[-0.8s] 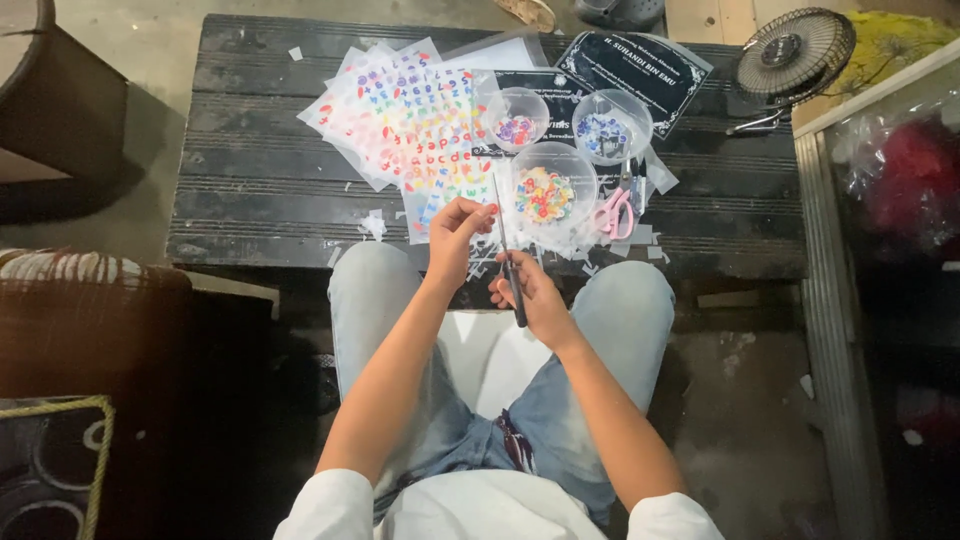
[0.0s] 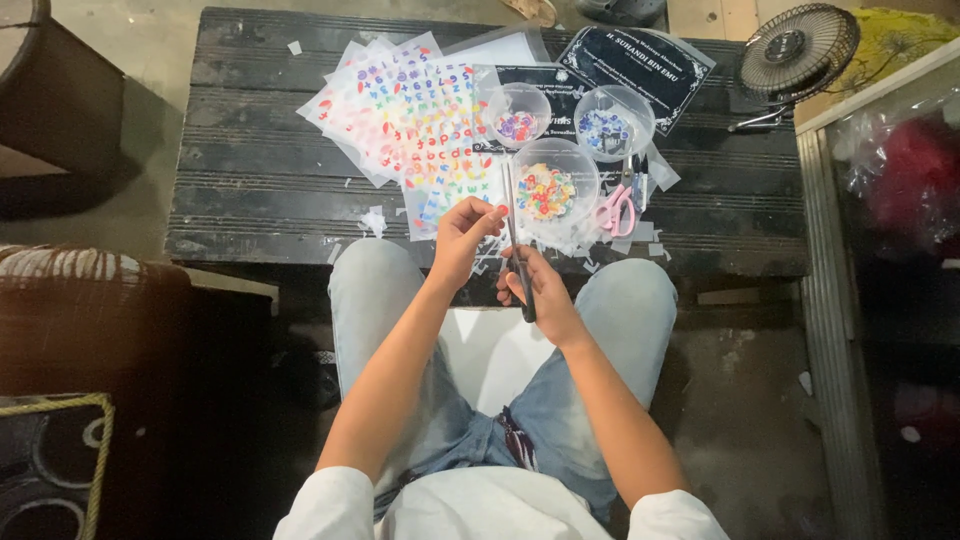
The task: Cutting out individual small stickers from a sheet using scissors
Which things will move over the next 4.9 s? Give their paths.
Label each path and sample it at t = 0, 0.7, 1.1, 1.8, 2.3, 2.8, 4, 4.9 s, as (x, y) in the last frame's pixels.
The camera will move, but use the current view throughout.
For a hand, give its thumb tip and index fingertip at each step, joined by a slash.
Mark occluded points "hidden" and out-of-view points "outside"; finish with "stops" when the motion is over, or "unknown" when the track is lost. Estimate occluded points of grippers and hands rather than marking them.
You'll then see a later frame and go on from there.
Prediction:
left hand: (502, 211)/(498, 216) (498, 208)/(496, 213) (497, 208)/(496, 213) (493, 205)/(493, 211) (495, 207)/(497, 211) (495, 207)/(496, 212) (487, 203)/(493, 212) (480, 203)/(486, 214)

